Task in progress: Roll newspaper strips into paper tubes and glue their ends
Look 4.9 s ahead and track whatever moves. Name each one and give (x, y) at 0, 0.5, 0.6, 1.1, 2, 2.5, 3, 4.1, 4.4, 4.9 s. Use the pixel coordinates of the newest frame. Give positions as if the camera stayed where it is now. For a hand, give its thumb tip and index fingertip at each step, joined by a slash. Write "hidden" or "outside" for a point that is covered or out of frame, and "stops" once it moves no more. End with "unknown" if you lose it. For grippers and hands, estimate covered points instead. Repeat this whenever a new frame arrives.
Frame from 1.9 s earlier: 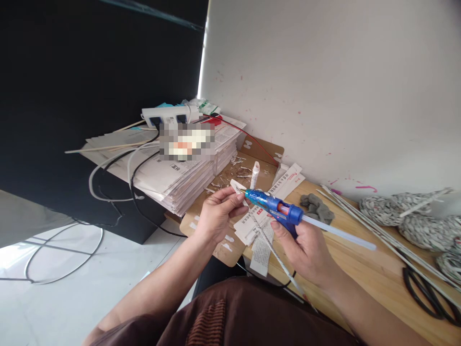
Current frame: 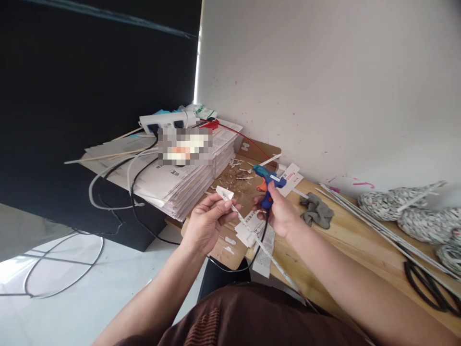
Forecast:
blue hot glue gun: (269, 182) (250, 182) (249, 182) (245, 183) (249, 188) stops
rolled newspaper tube: (264, 246) (256, 245) (256, 245) (259, 247) (318, 269) (342, 287) (349, 293) (356, 302) (353, 297) (360, 302)
left hand: (231, 202)/(225, 198) (226, 206)/(220, 204) (226, 206)/(220, 204) (232, 206)/(225, 203) (268, 213)/(263, 210) (289, 225)/(281, 222) (301, 229)/(290, 226) (308, 234)/(302, 226) (307, 233)/(301, 227) (320, 238)/(316, 235)
right hand: (270, 181)/(260, 190) (254, 180)/(246, 188) (253, 180)/(245, 188) (250, 179)/(243, 191) (285, 234)/(281, 239) (304, 245)/(293, 254) (313, 248)/(304, 262) (322, 254)/(309, 275) (323, 261)/(309, 271) (328, 257)/(311, 270)

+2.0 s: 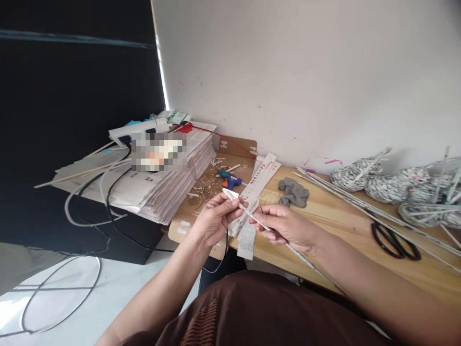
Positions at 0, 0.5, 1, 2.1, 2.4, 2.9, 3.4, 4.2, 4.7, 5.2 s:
rolled newspaper tube: (282, 241) (304, 252) (310, 256) (317, 263) (316, 259) (322, 262) (322, 261) (322, 263) (319, 252) (320, 253)
left hand: (239, 201)/(235, 199) (257, 208)/(251, 207) (267, 209)/(260, 209) (275, 213)/(272, 208) (275, 213)/(272, 209) (286, 215)/(285, 213) (292, 224)/(287, 215) (284, 210)/(285, 211) (276, 203)/(279, 207) (279, 206)/(284, 210)
right hand: (252, 216)/(254, 222) (271, 222)/(266, 233) (279, 224)/(275, 238) (288, 228)/(281, 249) (289, 234)/(282, 246) (294, 230)/(284, 245) (295, 229)/(288, 247) (297, 230)/(293, 250) (297, 235)/(295, 241) (296, 228)/(293, 245)

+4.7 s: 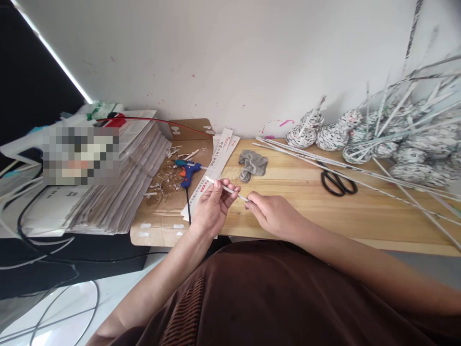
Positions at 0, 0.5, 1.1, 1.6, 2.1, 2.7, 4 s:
left hand: (221, 180)/(227, 182) (224, 182)/(231, 184) (218, 178)/(226, 184) (218, 179)/(224, 183) (212, 177)/(217, 181) (227, 184)/(228, 183) (229, 186)/(233, 182)
right hand: (246, 205)/(249, 210) (243, 199)/(246, 214) (252, 199)/(260, 218) (248, 203)/(251, 216) (246, 199)/(248, 217) (249, 204)/(252, 217) (257, 207)/(257, 224)

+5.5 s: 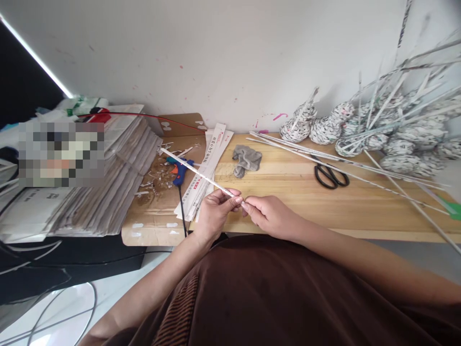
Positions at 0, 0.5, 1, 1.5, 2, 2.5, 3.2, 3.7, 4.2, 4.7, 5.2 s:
rolled newspaper tube: (249, 205) (248, 204) (246, 202) (247, 202) (245, 202) (245, 201) (240, 198) (244, 203) (253, 207) (255, 209) (254, 212)
left hand: (242, 198)/(238, 193) (236, 192)/(237, 193) (237, 193)/(236, 190) (238, 194)/(236, 191) (240, 196)/(239, 192) (230, 186)/(236, 188) (224, 185)/(232, 187) (224, 186)/(231, 187) (223, 186)/(230, 188) (224, 187)/(230, 189) (221, 185)/(227, 186)
right hand: (244, 206)/(247, 215) (250, 202)/(253, 219) (248, 210)/(256, 219) (250, 205)/(249, 217) (245, 204)/(251, 218) (244, 202)/(246, 215) (240, 200)/(244, 209) (239, 198)/(246, 213) (239, 195)/(249, 213) (237, 195)/(246, 214) (238, 198)/(245, 215)

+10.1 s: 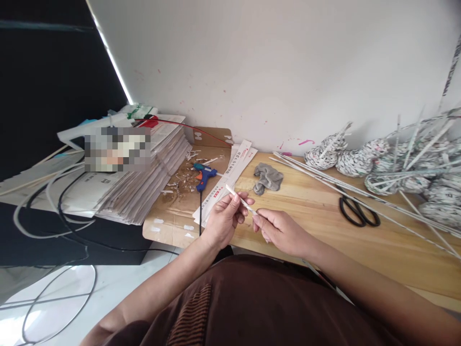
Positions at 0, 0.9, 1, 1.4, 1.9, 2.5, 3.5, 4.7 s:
rolled newspaper tube: (279, 235) (285, 241) (287, 245) (303, 255) (414, 215) (375, 202) hidden hidden
left hand: (241, 197)/(246, 196) (242, 199)/(246, 200) (244, 200)/(247, 200) (237, 196)/(240, 195) (233, 198)/(232, 201) (213, 189)/(212, 191) (266, 177)/(260, 184) (243, 165)/(240, 157)
right hand: (253, 216)/(257, 231) (255, 210)/(258, 228) (253, 212)/(255, 226) (263, 216)/(263, 235) (322, 178)/(317, 180) (311, 175)/(311, 174) (301, 174)/(297, 176) (283, 184)/(283, 185)

